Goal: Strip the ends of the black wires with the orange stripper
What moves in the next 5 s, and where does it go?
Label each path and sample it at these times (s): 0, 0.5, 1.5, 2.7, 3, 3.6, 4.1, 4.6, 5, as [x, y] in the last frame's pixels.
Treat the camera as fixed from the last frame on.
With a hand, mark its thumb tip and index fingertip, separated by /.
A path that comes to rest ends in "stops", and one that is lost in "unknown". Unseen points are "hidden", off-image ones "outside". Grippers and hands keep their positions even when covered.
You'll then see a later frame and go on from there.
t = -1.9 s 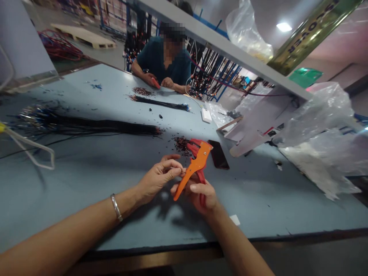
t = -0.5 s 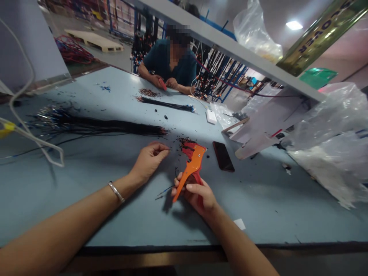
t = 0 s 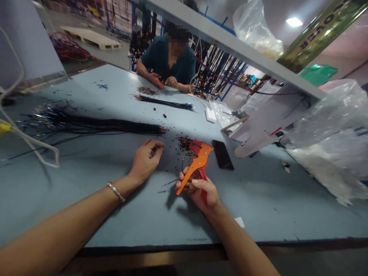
orange and red wire stripper: [198, 163] [204, 162] [200, 163] [186, 171] [181, 175] [183, 173] [191, 168] stops
short thin black wire: [179, 177] [186, 175] [183, 172] [169, 154] [167, 156] [167, 156] [170, 155] [172, 159] [177, 162]
left hand: [161, 148]/[165, 148] [169, 169]/[168, 171] [185, 168]/[186, 172] [173, 155]/[174, 159] [175, 158]/[175, 160] [172, 155]/[173, 159] [171, 155]/[170, 161] [173, 160]/[171, 166] [179, 164]/[174, 172]
right hand: [194, 182]/[187, 172] [198, 179]/[192, 170] [195, 181]/[188, 171] [188, 183]/[187, 168] [188, 186]/[185, 169] [191, 185]/[187, 168] [188, 189]/[185, 178] [192, 187]/[183, 178] [185, 187]/[183, 180]

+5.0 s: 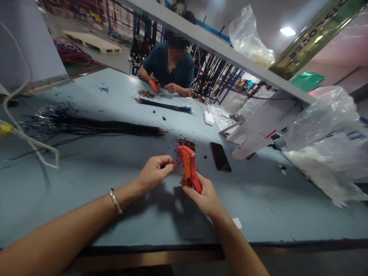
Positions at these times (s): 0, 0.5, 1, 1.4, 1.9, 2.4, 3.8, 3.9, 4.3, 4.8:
orange and red wire stripper: [190, 167] [182, 172] [183, 171] [184, 170] [195, 158] [194, 167] [187, 174] stops
short thin black wire: [175, 163] [166, 166] [170, 167] [170, 166] [172, 157] [168, 152] [171, 157] stops
left hand: [178, 165]/[173, 172] [184, 172]/[183, 170] [183, 170]/[183, 171] [183, 168]/[181, 172] [172, 157]/[174, 160] [166, 154]/[169, 156] [169, 157]/[171, 160] stops
right hand: [184, 187]/[182, 181] [184, 183]/[185, 168] [187, 183]/[184, 174] [187, 181]/[186, 179] [189, 170]/[191, 170] [194, 184]/[185, 178] [187, 189]/[180, 189] [188, 188]/[181, 189] [187, 188]/[183, 190] [186, 188]/[184, 191]

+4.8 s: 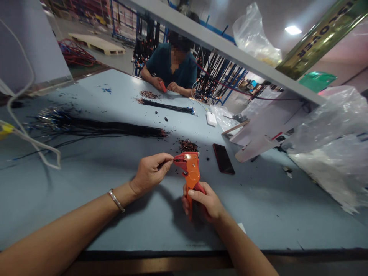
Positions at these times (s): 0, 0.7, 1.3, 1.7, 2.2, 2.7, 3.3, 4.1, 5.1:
orange and red wire stripper: [193, 177] [192, 177] [200, 171] [197, 169] [193, 172] [196, 171] [184, 176] [184, 172] [185, 169]
short thin black wire: [174, 159] [173, 160] [170, 155] [170, 156] [171, 156] [174, 157] [166, 167] [170, 168] [173, 164]
left hand: [172, 161]/[174, 163] [172, 161]/[175, 163] [168, 157]/[170, 159] [169, 157]/[170, 159] [170, 157]/[170, 160] [172, 158]/[173, 162] [183, 169]/[181, 170] [185, 171]/[183, 173] [186, 167]/[185, 167]
right hand: [188, 192]/[186, 195] [186, 190]/[189, 197] [193, 181]/[194, 189] [194, 186]/[187, 181] [190, 191]/[183, 185] [190, 190]/[186, 184] [188, 186]/[187, 170] [189, 184]/[188, 176] [190, 180]/[190, 178]

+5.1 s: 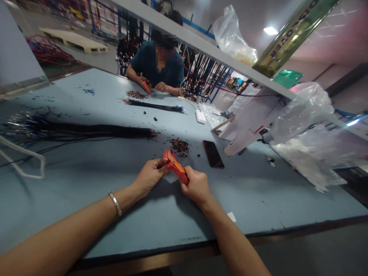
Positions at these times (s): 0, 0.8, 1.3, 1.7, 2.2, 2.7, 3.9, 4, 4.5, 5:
orange and red wire stripper: [177, 168] [190, 165] [183, 171] [183, 173] [184, 173] [184, 174] [183, 172] [182, 172] [183, 171] [188, 166]
short thin black wire: [164, 164] [164, 157] [164, 156] [165, 157] [166, 158] [165, 158] [164, 158] [164, 158] [164, 158] [161, 155]
left hand: [176, 165]/[176, 166] [165, 159]/[166, 162] [162, 156]/[163, 159] [164, 157]/[166, 161] [165, 158]/[166, 162] [165, 158]/[166, 162] [164, 158]/[165, 162] [164, 158]/[165, 162] [164, 158]/[163, 163] [160, 155]/[159, 160]
right hand: [182, 178]/[182, 177] [189, 181]/[181, 176] [183, 191]/[174, 186] [183, 194]/[174, 189] [181, 190]/[178, 191] [179, 190]/[179, 192] [176, 185]/[182, 193] [176, 185]/[181, 193] [179, 181]/[183, 188] [187, 179]/[182, 179]

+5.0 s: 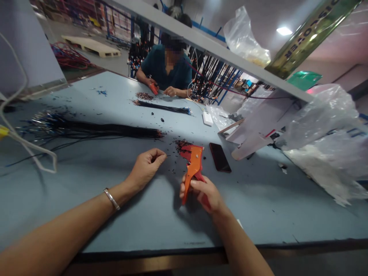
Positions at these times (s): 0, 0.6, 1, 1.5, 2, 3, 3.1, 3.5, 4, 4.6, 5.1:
orange and red wire stripper: [194, 168] [193, 170] [184, 173] [178, 171] [179, 169] [194, 166] [194, 168] [189, 172] [188, 174] [190, 175] [190, 176]
short thin black wire: [167, 156] [168, 156] [171, 163] [162, 166] [165, 165] [167, 156] [167, 155] [169, 156] [171, 158] stops
left hand: [166, 156]/[165, 160] [168, 157]/[167, 162] [175, 164]/[174, 167] [178, 168]/[176, 171] [180, 167]/[175, 170] [168, 158]/[168, 159] [168, 157]/[168, 158] [168, 157]/[169, 160] [170, 159]/[171, 163] stops
right hand: [192, 181]/[187, 181] [187, 186]/[184, 181] [183, 185]/[183, 172] [182, 181]/[183, 168] [184, 180]/[184, 175] [194, 183]/[184, 177] [194, 184]/[183, 178] [189, 192]/[179, 186] [188, 193]/[179, 188] [185, 191]/[183, 194] [185, 191]/[186, 194]

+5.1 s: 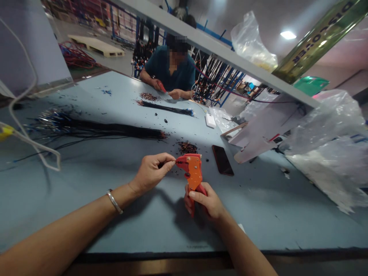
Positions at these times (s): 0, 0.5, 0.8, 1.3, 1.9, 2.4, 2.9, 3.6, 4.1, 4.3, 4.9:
orange and red wire stripper: [194, 178] [194, 176] [193, 175] [193, 175] [198, 170] [199, 170] [182, 176] [184, 175] [184, 172] [192, 168] [197, 170]
short thin black wire: [176, 161] [175, 161] [175, 160] [175, 160] [172, 157] [176, 163] [166, 166] [169, 170] [171, 168] [178, 164] [174, 158]
left hand: [175, 162]/[176, 166] [175, 162]/[175, 165] [175, 161]/[175, 164] [173, 161]/[173, 165] [172, 158]/[171, 163] [178, 163]/[176, 167] [181, 170]/[181, 169] [184, 176]/[183, 175] [183, 169]/[178, 175] [181, 164]/[179, 170] [175, 160]/[174, 162]
right hand: [189, 193]/[189, 196] [188, 189]/[192, 197] [189, 187]/[190, 194] [191, 185]/[189, 192] [196, 185]/[189, 180] [190, 186]/[189, 181] [188, 187]/[186, 171] [187, 186]/[187, 178] [188, 183]/[187, 183] [188, 180]/[189, 179] [196, 186]/[187, 178]

